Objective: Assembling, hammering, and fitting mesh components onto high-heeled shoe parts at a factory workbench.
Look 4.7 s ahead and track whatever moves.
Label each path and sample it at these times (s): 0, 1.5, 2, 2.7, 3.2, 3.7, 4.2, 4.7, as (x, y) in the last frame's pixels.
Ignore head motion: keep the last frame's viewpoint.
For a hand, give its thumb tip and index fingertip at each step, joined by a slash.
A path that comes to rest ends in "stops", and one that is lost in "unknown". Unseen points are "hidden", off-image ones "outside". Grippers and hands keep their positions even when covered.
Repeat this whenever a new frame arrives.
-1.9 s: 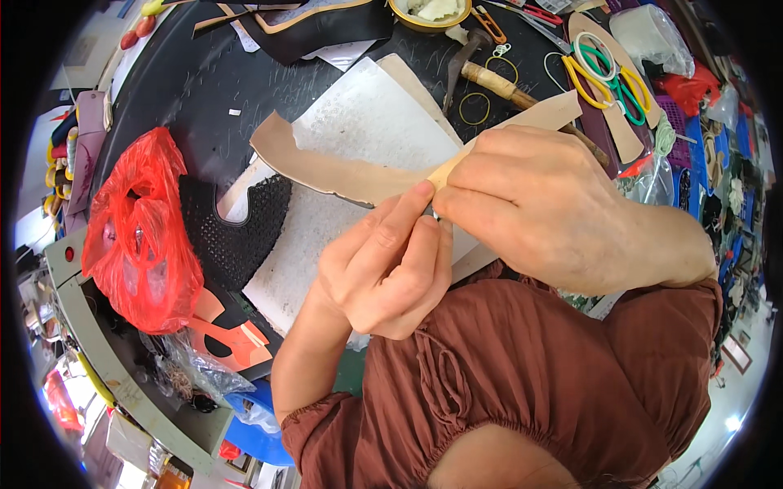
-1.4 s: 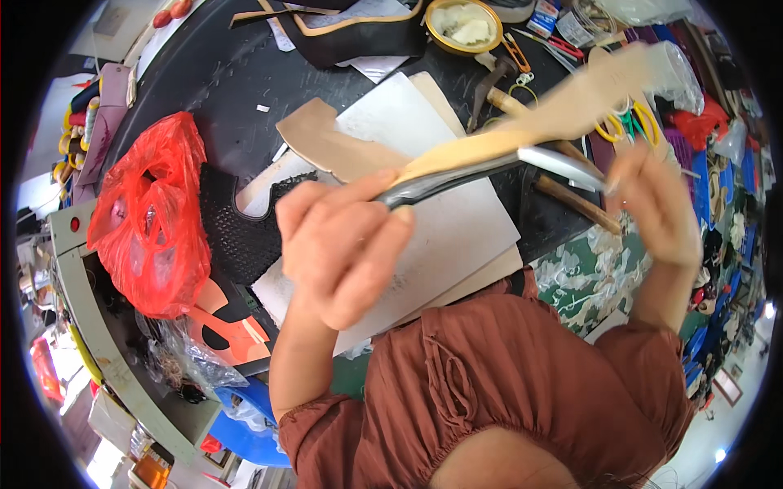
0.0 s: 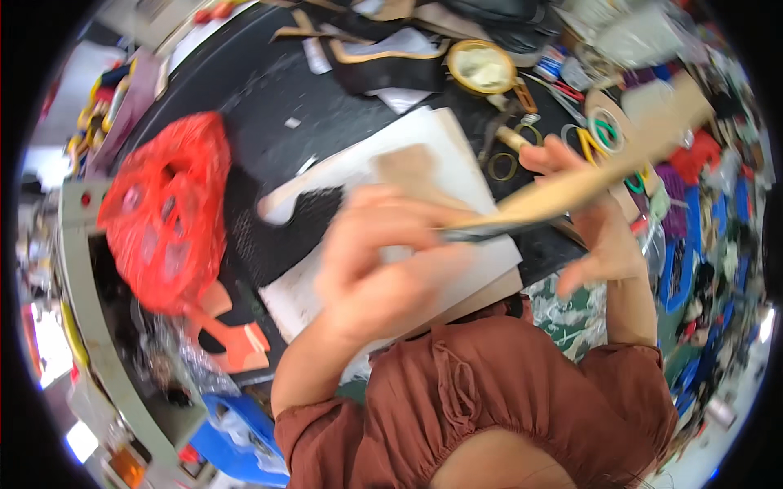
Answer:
black leather shoe upper with tan lining and buckle: (502, 214) (351, 218) (406, 222) (400, 215) (413, 215) (420, 221) (427, 222) (391, 231)
black mesh shoe panel: (275, 238) (306, 210) (354, 194) (326, 215) (334, 212) (331, 209) (328, 214) (320, 207)
black mesh shoe panel: hidden (281, 180) (307, 164) (232, 189) stops
left hand: (453, 252)/(468, 252) (320, 260)/(261, 223) (289, 221)/(285, 212) (342, 264)/(340, 230) (354, 259)/(346, 217) (374, 272)/(339, 214) (372, 296)/(343, 245) (367, 278)/(337, 237)
right hand: (574, 295)/(550, 162) (336, 243)/(329, 233) (399, 184)/(380, 179) (389, 218)/(378, 203) (392, 251)/(393, 234) (397, 256)/(381, 208) (398, 264)/(399, 231) (413, 249)/(383, 213)

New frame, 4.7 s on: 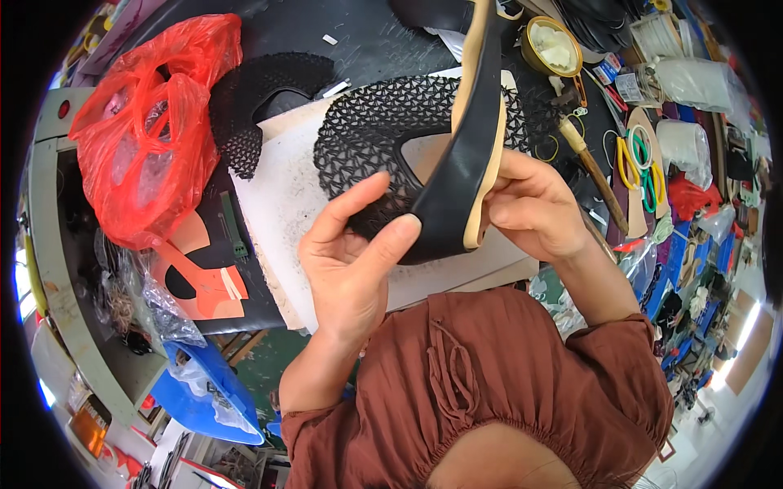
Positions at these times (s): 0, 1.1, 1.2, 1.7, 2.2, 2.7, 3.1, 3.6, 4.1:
black leather shoe upper with tan lining and buckle: (462, 183) (510, 158) (529, 160) (505, 152) (462, 163) (454, 168) (356, 102) (403, 206) (395, 205)
black mesh shoe panel: (367, 134) (395, 130) (403, 117) (389, 108) (397, 90) (418, 79) (255, 84) (304, 172) (221, 228)
left hand: (422, 235)/(391, 176) (444, 221)/(382, 139) (447, 233)/(393, 154) (440, 207)/(432, 181) (417, 195)/(410, 176) (421, 197)/(404, 207) (297, 131)/(316, 133) (407, 256)/(420, 265) (419, 234)/(403, 148)
right hand: (482, 210)/(450, 160) (479, 208)/(470, 183) (482, 207)/(472, 181) (466, 183)/(458, 155) (466, 145)/(461, 126) (490, 121)/(461, 102) (451, 209)/(440, 160) (536, 125)/(511, 121) (438, 230)/(424, 191)

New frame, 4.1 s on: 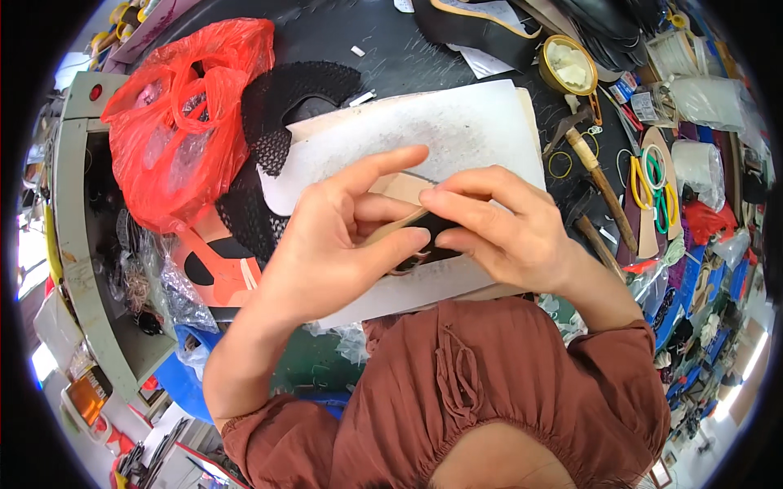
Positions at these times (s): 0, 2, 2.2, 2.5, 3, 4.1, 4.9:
black leather shoe upper with tan lining and buckle: (410, 208) (415, 173) (420, 164) (418, 156) (394, 149) (423, 251) (462, 263)
black mesh shoe panel: (251, 214) (297, 123) (298, 122) (281, 125) (272, 131) (397, 140) (368, 172)
white tape backing strip: hidden hidden (457, 237) (578, 204) hidden hidden hidden
left hand: (429, 235)/(421, 156) (424, 268)/(430, 273) (418, 260)/(430, 262) (385, 257)/(389, 249) (257, 133)/(237, 129) (94, 228)/(162, 124) (366, 187)/(403, 206)
right hand: (448, 235)/(436, 196) (474, 253)/(473, 248) (490, 217)/(491, 207) (570, 204)/(557, 185) (516, 125)/(489, 95) (467, 224)/(450, 210) (497, 259)/(480, 154)

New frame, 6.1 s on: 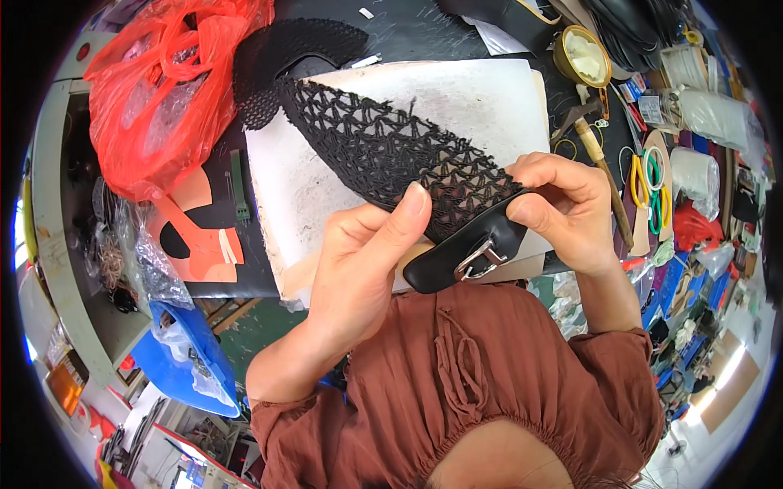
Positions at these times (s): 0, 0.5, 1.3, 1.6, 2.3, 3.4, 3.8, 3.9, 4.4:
black leather shoe upper with tan lining and buckle: (465, 248) (459, 239) (448, 235) (437, 229) (430, 224) (416, 202) (434, 220) (438, 219) (437, 213)
black mesh shoe panel: (391, 153) (392, 157) (399, 138) (430, 112) (480, 114) (498, 118) (428, 115) (421, 112) (400, 111)
left hand: (407, 187)/(455, 227) (401, 196)/(445, 223) (434, 222)/(426, 193) (432, 215)/(394, 156) (408, 212)/(425, 188) (424, 220)/(425, 192) (421, 206)/(426, 194) (425, 205)/(425, 193) (418, 195)/(413, 183)
right hand: (507, 210)/(507, 196) (497, 203)/(504, 194) (471, 220)/(487, 213) (469, 225)/(463, 207) (466, 228)/(456, 208) (446, 221)/(451, 199) (462, 212)/(455, 205) stops

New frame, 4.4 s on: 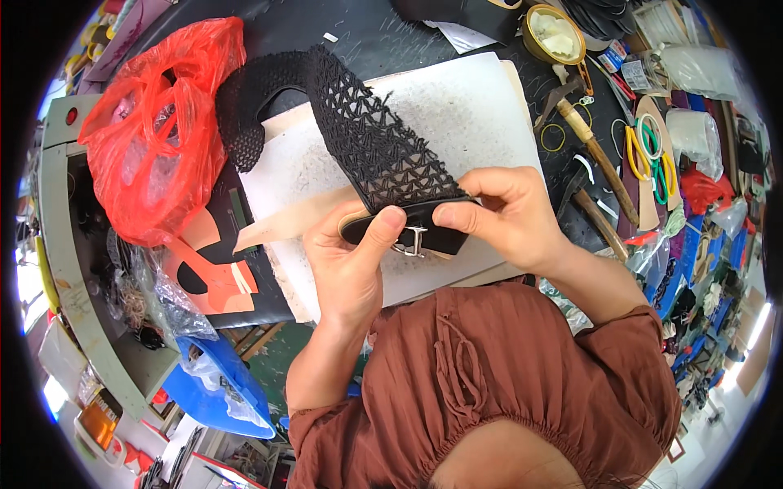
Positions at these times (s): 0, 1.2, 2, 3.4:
black leather shoe upper with tan lining and buckle: (418, 226) hidden outside hidden
black mesh shoe panel: (367, 134) hidden outside hidden
black leather shoe upper with tan lining: (465, 15) (465, 15) (465, 15) (428, 171)
left hand: (396, 212)/(391, 200) outside outside (418, 185)/(434, 170)

